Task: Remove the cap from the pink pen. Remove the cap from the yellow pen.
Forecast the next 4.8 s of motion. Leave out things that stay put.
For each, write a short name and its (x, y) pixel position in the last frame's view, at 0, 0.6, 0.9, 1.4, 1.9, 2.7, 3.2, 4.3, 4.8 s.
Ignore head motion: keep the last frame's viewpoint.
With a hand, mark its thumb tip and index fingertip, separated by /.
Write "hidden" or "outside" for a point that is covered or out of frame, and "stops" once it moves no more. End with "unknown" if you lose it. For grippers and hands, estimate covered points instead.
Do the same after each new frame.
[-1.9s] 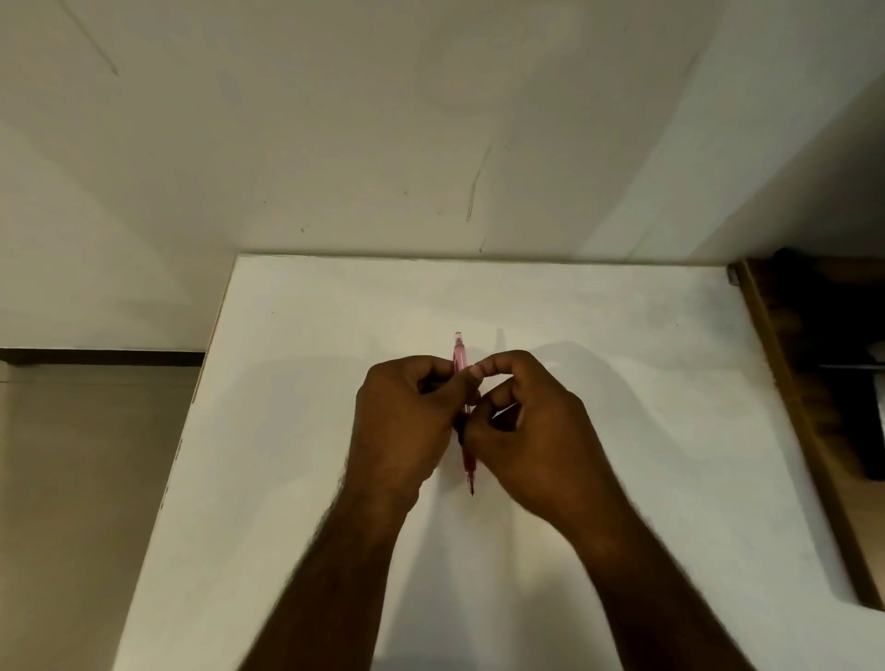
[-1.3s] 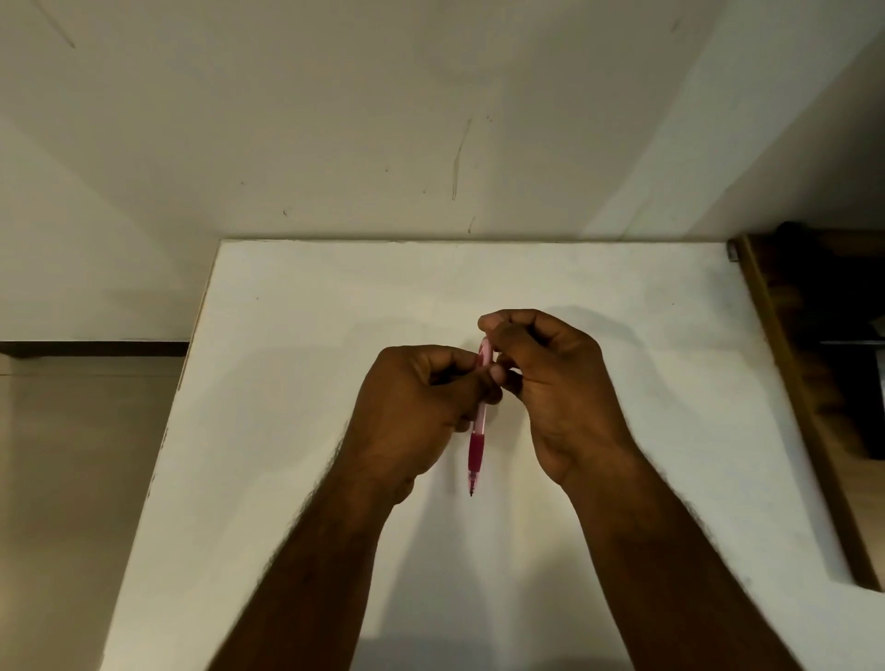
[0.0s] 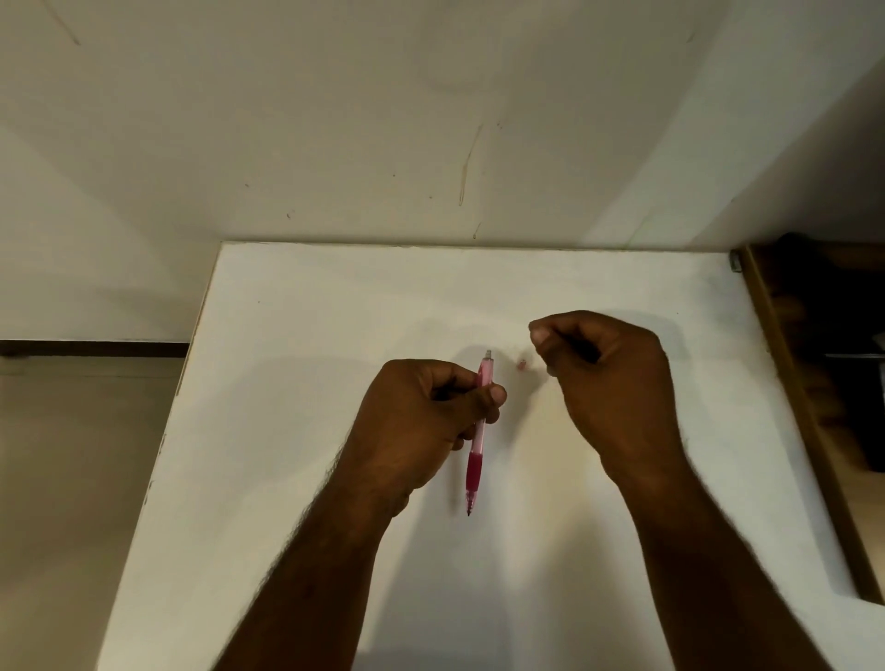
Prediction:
pink mechanical pencil: (478, 433) (486, 451) (486, 448) (500, 449) (495, 422) stops
small gray eraser plug: (488, 354) (536, 338) (539, 367) (546, 371) (546, 371) (546, 371) (546, 371) hidden hidden
yellow lead refill case: hidden hidden hidden hidden (417, 393) (447, 396) (412, 387) (427, 371) (428, 368)
orange refill case cap: hidden hidden hidden hidden (420, 375) (487, 365) hidden (443, 419) (443, 419)
left hand: (501, 385)/(500, 401) (514, 405)/(510, 417) (509, 401)/(508, 414) (512, 398)/(509, 410) (453, 389)/(406, 389) (467, 396)/(445, 399) (436, 378)/(411, 387) (445, 376)/(450, 359) (450, 373)/(450, 352)
right hand: (541, 327)/(533, 329) (546, 327)/(538, 338) (541, 356)/(552, 373) (487, 449)/(506, 438) (474, 411)/(502, 406) (493, 355)/(500, 354) (442, 396)/(452, 390) (483, 341)/(469, 338) (478, 352)/(482, 336)

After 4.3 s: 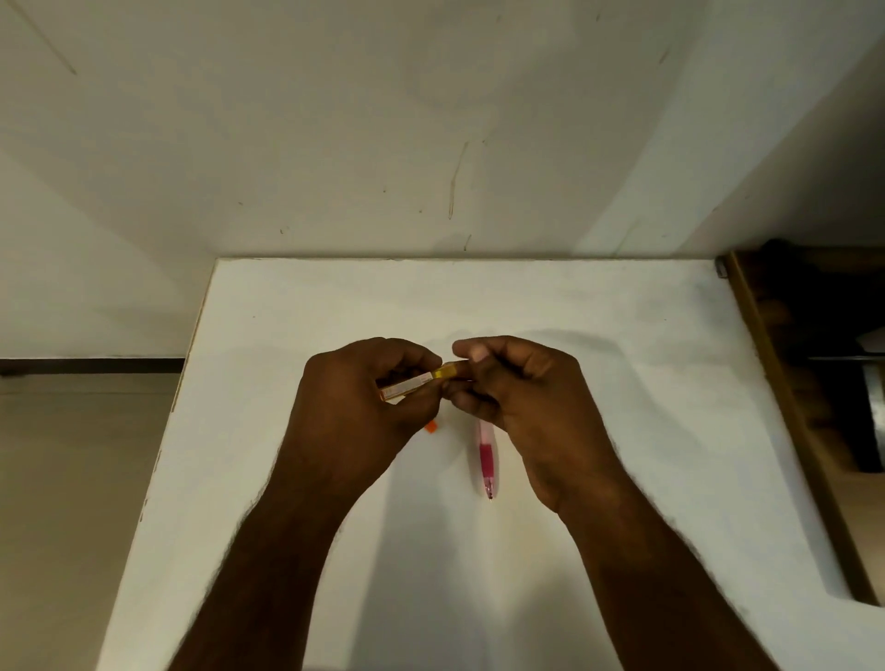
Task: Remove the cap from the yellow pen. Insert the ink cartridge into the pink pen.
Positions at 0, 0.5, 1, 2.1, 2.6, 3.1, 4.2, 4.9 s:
pink mechanical pencil: (485, 436) (485, 436) (485, 436) (485, 436) (485, 436) (478, 411) (438, 356) (438, 356)
thin pencil lead: hidden hidden (456, 372) (473, 362) (471, 360) (518, 331) (524, 320) hidden
left hand: (434, 386)/(439, 369) (438, 383)/(438, 363) (442, 379)/(439, 366) (455, 369)/(454, 366) (475, 364)/(455, 345) (500, 401)/(460, 417) (447, 350)/(445, 346) (448, 354)/(443, 345)
right hand: (471, 351)/(457, 348) (466, 361)/(470, 346) (464, 350)/(492, 326) (494, 345)/(547, 306) (492, 343)/(490, 351) (545, 324)/(540, 334) (549, 307)/(540, 320) (551, 331)/(526, 314)

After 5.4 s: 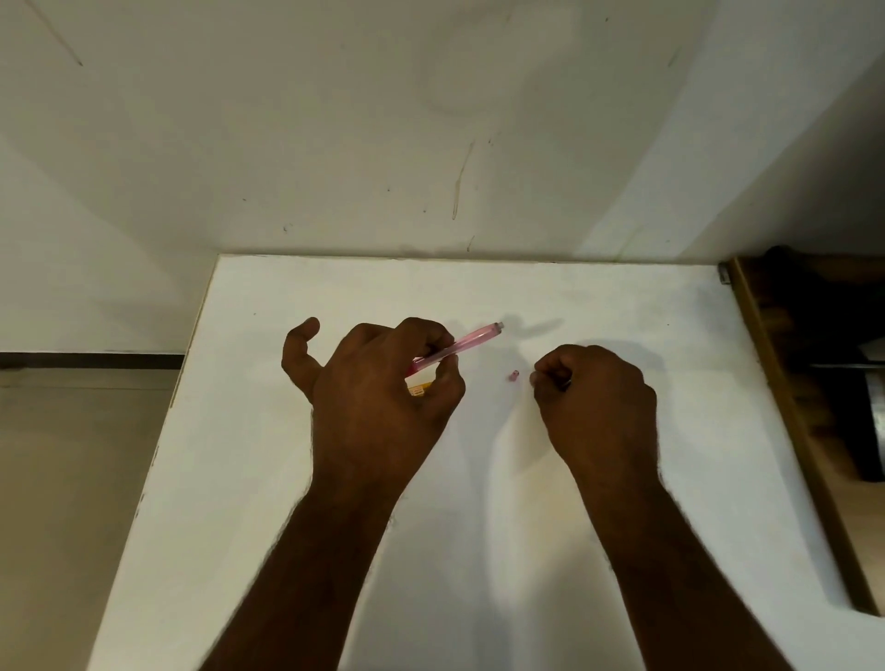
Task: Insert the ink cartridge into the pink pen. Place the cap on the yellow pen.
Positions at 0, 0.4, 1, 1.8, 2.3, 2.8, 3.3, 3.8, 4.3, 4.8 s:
pink mechanical pencil: (438, 356) (442, 355) (440, 358) (439, 359) (438, 358) (441, 363) (474, 346) (497, 415) stops
small pink pencil cap: (513, 375) (513, 375) (508, 377) (503, 378) (507, 328) (497, 338) (500, 298) (487, 347) (486, 350) hidden
small gray eraser plug: (534, 379) (536, 317) (505, 330) (502, 330) (500, 331) hidden hidden hidden hidden hidden
left hand: (451, 355)/(446, 346) (453, 353)/(446, 347) (455, 353)/(447, 350) (449, 357)/(444, 350) (449, 355)/(441, 352) (451, 360)/(445, 358) (470, 352)/(473, 360) (409, 326)/(411, 346) (389, 332)/(390, 345) (434, 374)/(411, 356)
right hand: (542, 369)/(539, 372) (543, 316)/(539, 314) (512, 331)/(509, 326) (504, 376)/(505, 371) (522, 332)/(528, 318) (511, 341)/(512, 329) (488, 343)/(500, 314) (477, 383)/(500, 376) (417, 407)/(427, 392) (457, 381)/(465, 378)

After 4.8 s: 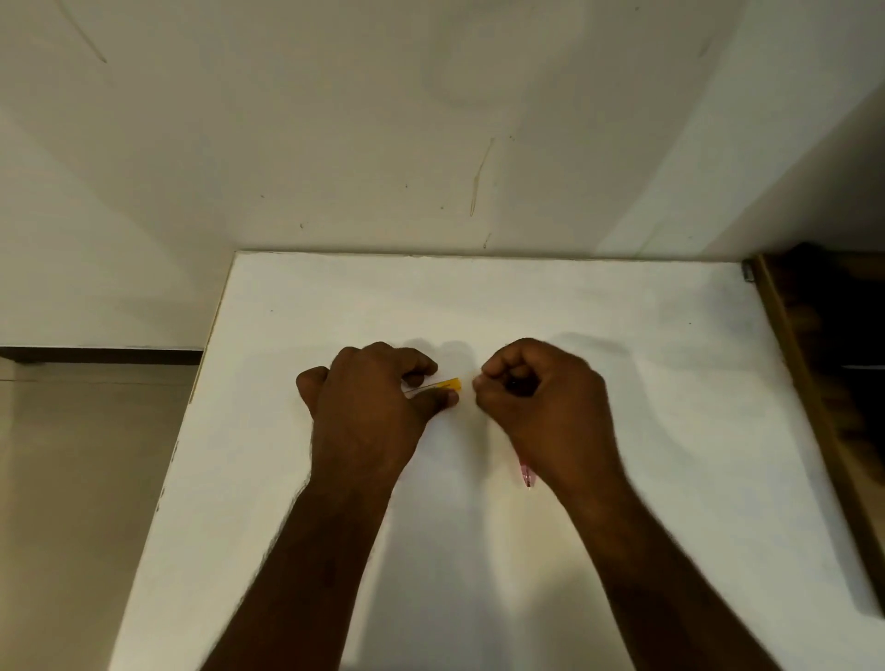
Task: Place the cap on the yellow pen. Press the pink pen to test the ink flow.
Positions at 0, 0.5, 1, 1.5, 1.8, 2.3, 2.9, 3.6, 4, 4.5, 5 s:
pink mechanical pencil: (527, 472) (527, 472) (527, 472) (527, 472) (516, 417) (567, 329) (575, 345) (576, 343) (577, 348) (589, 344) (585, 351)
small pink pencil cap: hidden hidden hidden hidden (503, 350) (613, 264) (612, 286) (613, 289) (623, 298) (645, 291) (633, 301)
yellow lead refill case: (427, 389) (462, 377) (458, 376) (461, 380) (461, 393) (468, 431) stops
orange refill case cap: hidden hidden (493, 355) (476, 363) (461, 376) (467, 376) hidden hidden hidden hidden hidden
left hand: (455, 373)/(431, 356) (481, 369)/(468, 365) (484, 365)/(472, 362) (475, 365)/(456, 370) (474, 375)/(444, 382) (456, 335)/(435, 356) (465, 345)/(452, 361) (467, 348)/(454, 361) (467, 349)/(453, 363) (468, 349)/(453, 366) (470, 351)/(456, 371)
right hand: (478, 381)/(486, 378) (511, 353)/(516, 340) (502, 354)/(505, 344) (511, 351)/(507, 341) (493, 383)/(511, 354) (584, 304)/(556, 302) (608, 284)/(560, 337) (612, 284)/(558, 338) (624, 280)/(570, 344) (654, 282)/(581, 344) (634, 285)/(581, 346)

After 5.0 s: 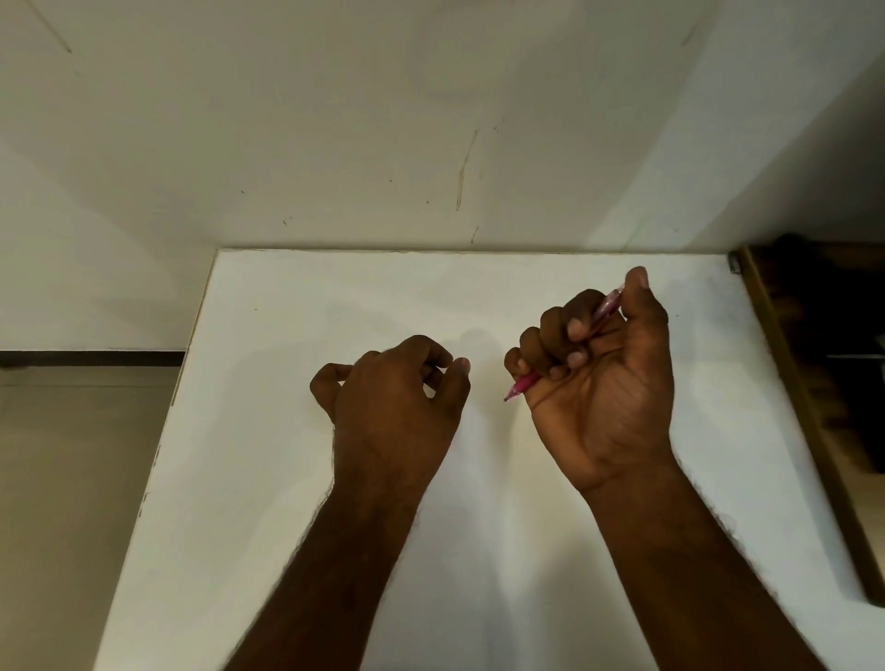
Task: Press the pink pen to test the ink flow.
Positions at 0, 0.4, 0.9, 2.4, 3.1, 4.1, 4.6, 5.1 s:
pink mechanical pencil: (573, 342) (568, 342) (569, 338) (559, 348) (550, 346) (544, 347) (537, 348) (527, 346)
small pink pencil cap: (619, 291) (601, 291) (614, 279) (589, 304) (577, 298) (575, 295) (565, 298) (556, 301)
right hand: (621, 275)/(569, 337) (606, 275)/(549, 336) (616, 272)/(552, 338) (590, 281)/(544, 347) (579, 286)/(525, 351) (590, 279)/(519, 357) (570, 283)/(517, 355) (558, 278)/(495, 352)

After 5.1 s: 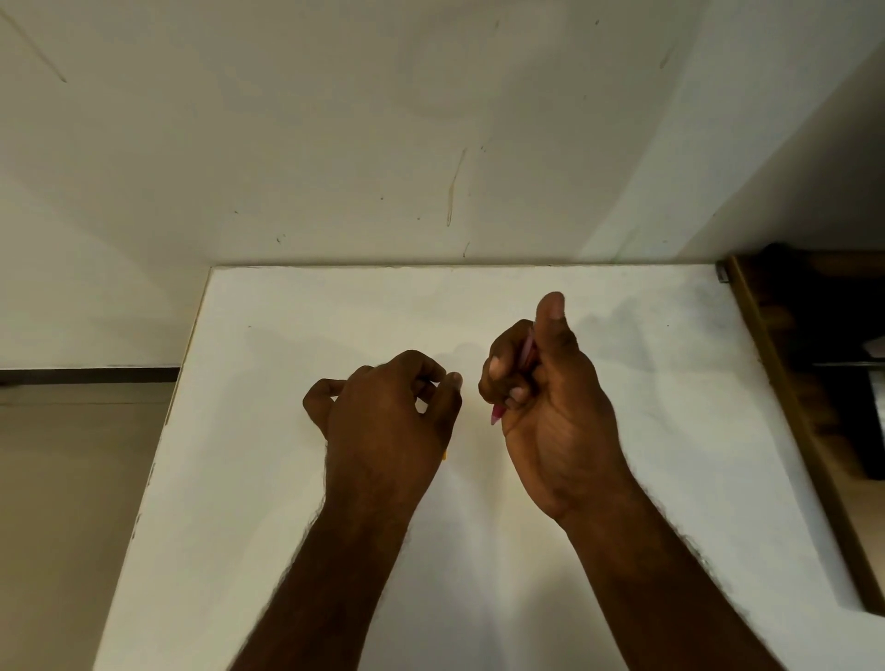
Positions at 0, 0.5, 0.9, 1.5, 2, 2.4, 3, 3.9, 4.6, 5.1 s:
pink mechanical pencil: (521, 367) (519, 369) (530, 371) (534, 357) (546, 362) (550, 363) (542, 354) (548, 366) (551, 371) (547, 375)
small pink pencil cap: (549, 320) (540, 323) (552, 313) (570, 297) (580, 309) (588, 319) (598, 298) (619, 319) (620, 328) (607, 334)
right hand: (550, 298)/(490, 371) (547, 312)/(494, 372) (552, 315)/(512, 373) (579, 297)/(507, 341) (575, 308)/(538, 369) (587, 305)/(543, 360) (589, 307)/(543, 325) (622, 304)/(565, 356) (626, 304)/(576, 374) (602, 310)/(567, 371)

